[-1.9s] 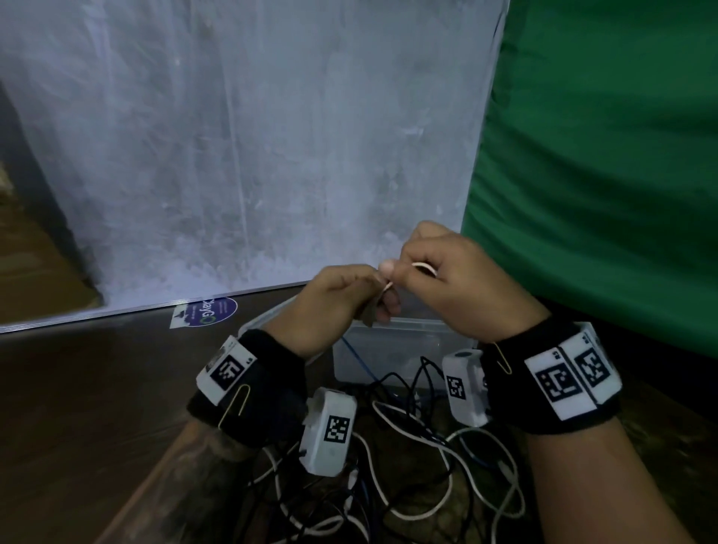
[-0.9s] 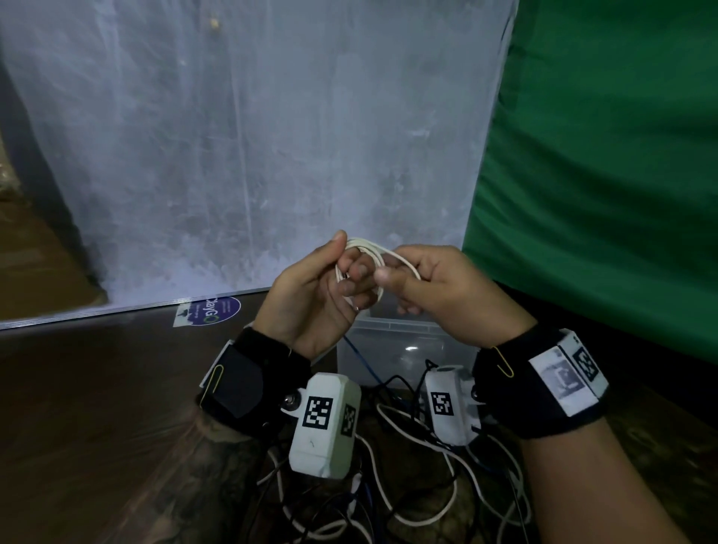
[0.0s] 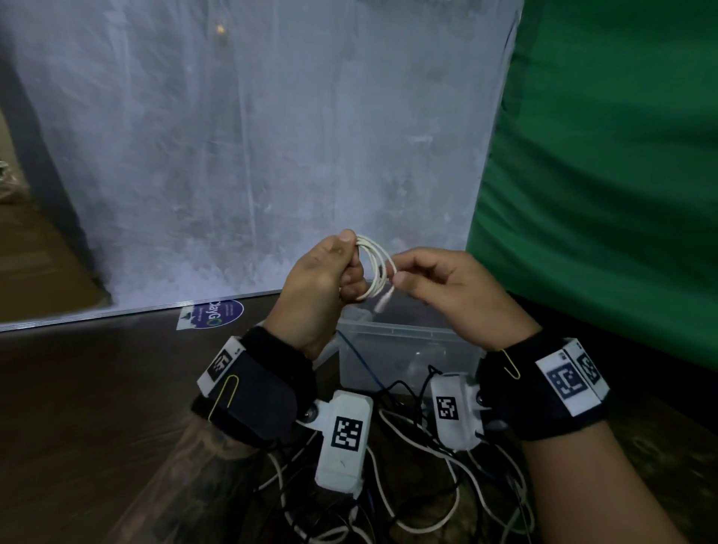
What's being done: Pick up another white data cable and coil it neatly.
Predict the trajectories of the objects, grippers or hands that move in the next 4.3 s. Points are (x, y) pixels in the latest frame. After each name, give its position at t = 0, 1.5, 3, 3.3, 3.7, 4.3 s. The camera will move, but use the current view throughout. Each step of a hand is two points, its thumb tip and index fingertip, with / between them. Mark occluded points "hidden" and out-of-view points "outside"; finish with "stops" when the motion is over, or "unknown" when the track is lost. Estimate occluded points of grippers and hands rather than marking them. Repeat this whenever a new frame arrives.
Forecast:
white data cable: (374, 269) (385, 269) (391, 267) (372, 275) (382, 284) (367, 271)
left hand: (348, 234)/(352, 259) (388, 268)/(394, 264) (370, 245)/(377, 258) (365, 249)/(372, 258) (377, 263)/(392, 243) (361, 246)/(372, 252)
right hand: (396, 273)/(380, 271) (389, 242)/(401, 255) (405, 258)/(401, 252) (389, 258)/(380, 260) (390, 256)/(377, 283) (390, 264)/(379, 250)

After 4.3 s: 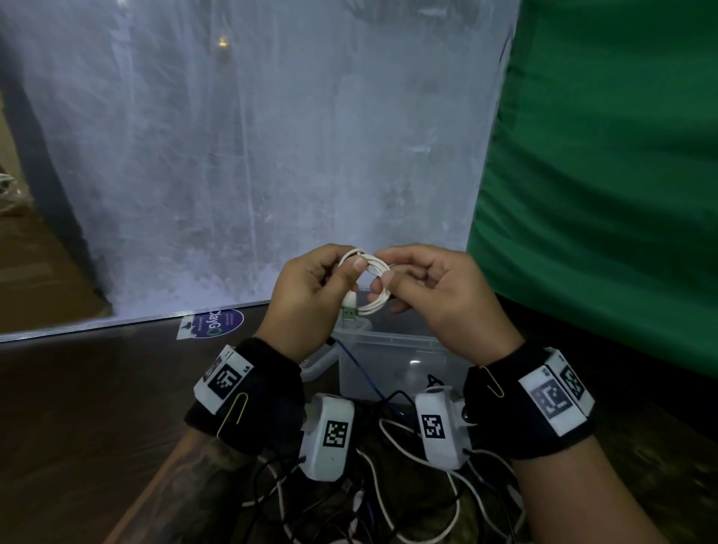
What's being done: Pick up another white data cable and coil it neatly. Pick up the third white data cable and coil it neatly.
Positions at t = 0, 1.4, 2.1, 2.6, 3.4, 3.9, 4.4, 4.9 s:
white data cable: (365, 283) (548, 436) (546, 446) hidden hidden hidden hidden hidden
white data cable: (435, 536) (461, 451) (422, 270) (390, 248) (387, 289) (488, 289) (368, 316) (418, 285)
left hand: (359, 257)/(370, 263) (401, 394)/(420, 402) (392, 305)/(400, 307) (361, 259)/(364, 241) (392, 307)/(399, 330) (381, 325)/(380, 341) (367, 320)/(372, 331) (386, 316)/(379, 335)
right hand: (388, 275)/(377, 261) (557, 405)/(555, 406) (461, 229)/(448, 242) (373, 293)/(371, 316) (377, 301)/(398, 325) (478, 229)/(507, 244) (368, 318)/(388, 332) (395, 288)/(402, 288)

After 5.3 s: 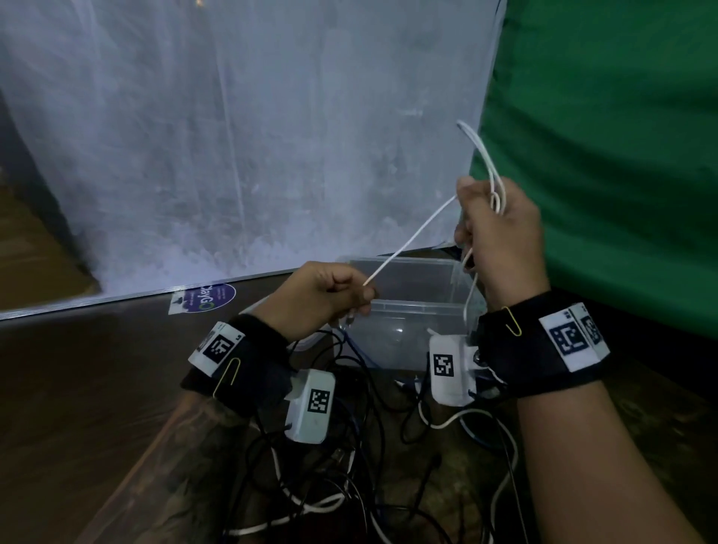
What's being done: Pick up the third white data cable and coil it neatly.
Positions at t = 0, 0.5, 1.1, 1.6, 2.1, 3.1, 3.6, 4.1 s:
white data cable: (460, 199) (381, 293) (363, 234) (328, 250) (385, 207) (340, 242) (378, 239) (329, 249)
left hand: (369, 290)/(371, 297) (336, 241)/(347, 262) (348, 248)/(366, 246) (313, 223)/(325, 209) (350, 266)/(361, 259) (343, 228)/(358, 221) (373, 256)/(398, 260) (330, 227)/(344, 222)
right hand: (466, 178)/(468, 202) (385, 285)/(405, 219) (387, 240)/(380, 253) (343, 292)/(336, 301) (442, 207)/(431, 214) (346, 297)/(353, 310) (397, 221)/(393, 232) (352, 272)/(369, 294)

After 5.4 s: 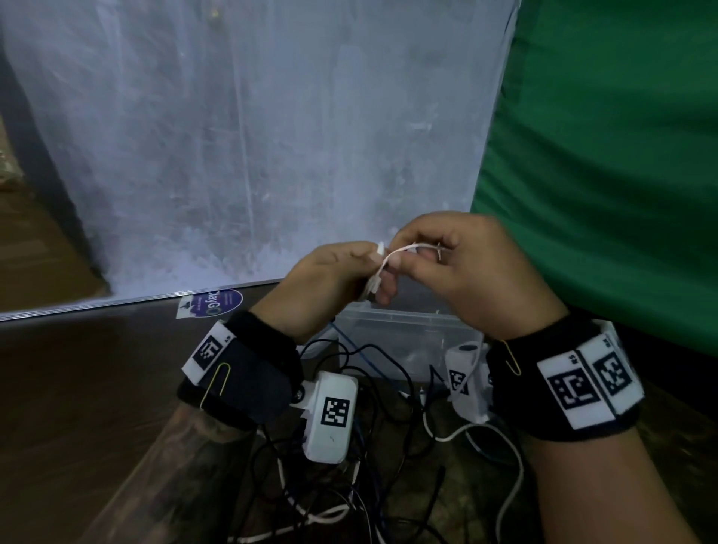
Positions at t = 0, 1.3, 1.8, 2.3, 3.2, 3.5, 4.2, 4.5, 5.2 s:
white data cable: (384, 260) (376, 269) (307, 236) (376, 289) (385, 259) (380, 248) (386, 255) (385, 244) (376, 259)
left hand: (380, 256)/(395, 279) (378, 258)/(397, 282) (289, 210)/(306, 198) (387, 252)/(396, 302) (361, 228)/(379, 257) (354, 212)/(363, 243) (360, 221)/(368, 252) (361, 225)/(388, 238) (377, 243)/(384, 252)
right hand: (393, 254)/(393, 263) (406, 235)/(399, 252) (357, 291)/(346, 304) (393, 263)/(402, 277) (393, 259)/(403, 276) (398, 238)/(382, 249) (403, 235)/(394, 225) (365, 252)/(376, 230) (387, 231)/(387, 216)

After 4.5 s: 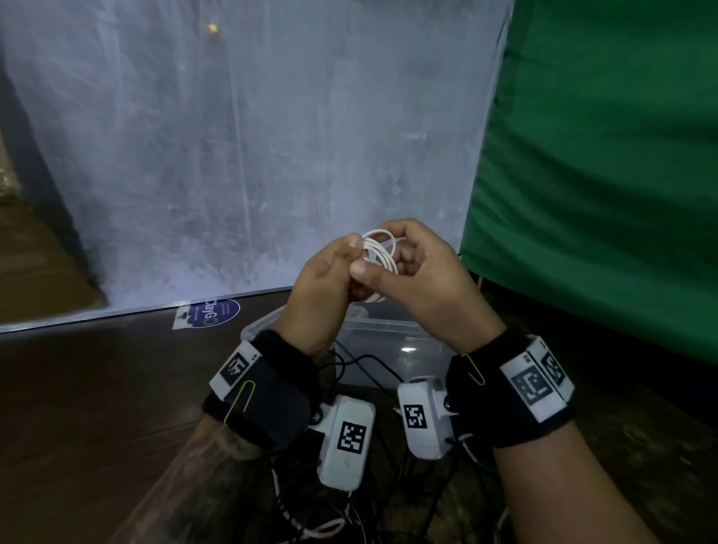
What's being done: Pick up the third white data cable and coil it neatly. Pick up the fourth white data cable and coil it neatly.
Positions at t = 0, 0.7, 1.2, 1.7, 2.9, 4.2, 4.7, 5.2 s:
white data cable: (378, 256) (369, 271) (393, 290) (372, 257) (376, 276) (625, 481) stops
thicker white data cable: (325, 527) (325, 527) (325, 527) (325, 527) (325, 527) outside (500, 349) (481, 167)
left hand: (354, 237)/(382, 249) (371, 254)/(378, 263) (385, 263)/(395, 274) (361, 233)/(378, 240) (363, 254)/(372, 252) (503, 513)/(470, 503) (463, 348)/(463, 349) (411, 271)/(423, 282)
right hand: (359, 264)/(369, 242) (381, 242)/(380, 228) (433, 211)/(422, 220) (401, 246)/(398, 241) (393, 254)/(383, 253) (599, 424)/(602, 420) (493, 313)/(503, 337) (516, 254)/(530, 260)

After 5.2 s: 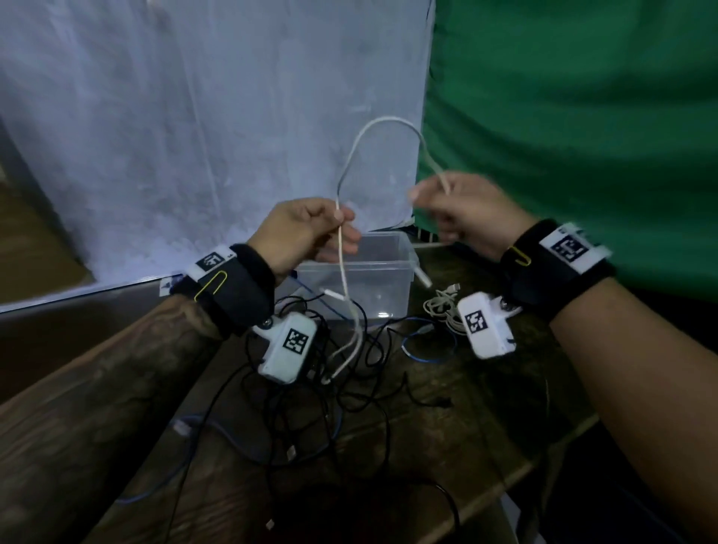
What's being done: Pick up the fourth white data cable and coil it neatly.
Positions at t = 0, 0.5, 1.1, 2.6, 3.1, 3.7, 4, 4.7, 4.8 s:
thicker white data cable: (365, 135) (379, 151) (353, 275) (289, 223) (326, 208) (285, 220) (322, 206) (291, 211) (310, 209)
left hand: (342, 212)/(351, 220) (392, 253)/(396, 256) (264, 227)/(271, 234) (282, 192)/(290, 188) (321, 218)/(339, 222) (274, 197)/(288, 194) (317, 212)/(339, 220) (288, 193)/(304, 196) (309, 205)/(323, 218)
right hand: (410, 194)/(420, 198) (387, 182)/(382, 198) (414, 275)/(430, 288) (294, 232)/(302, 245) (336, 188)/(335, 194) (310, 223)/(321, 237) (330, 192)/(333, 200) (304, 219)/(310, 231) (315, 201)/(318, 216)

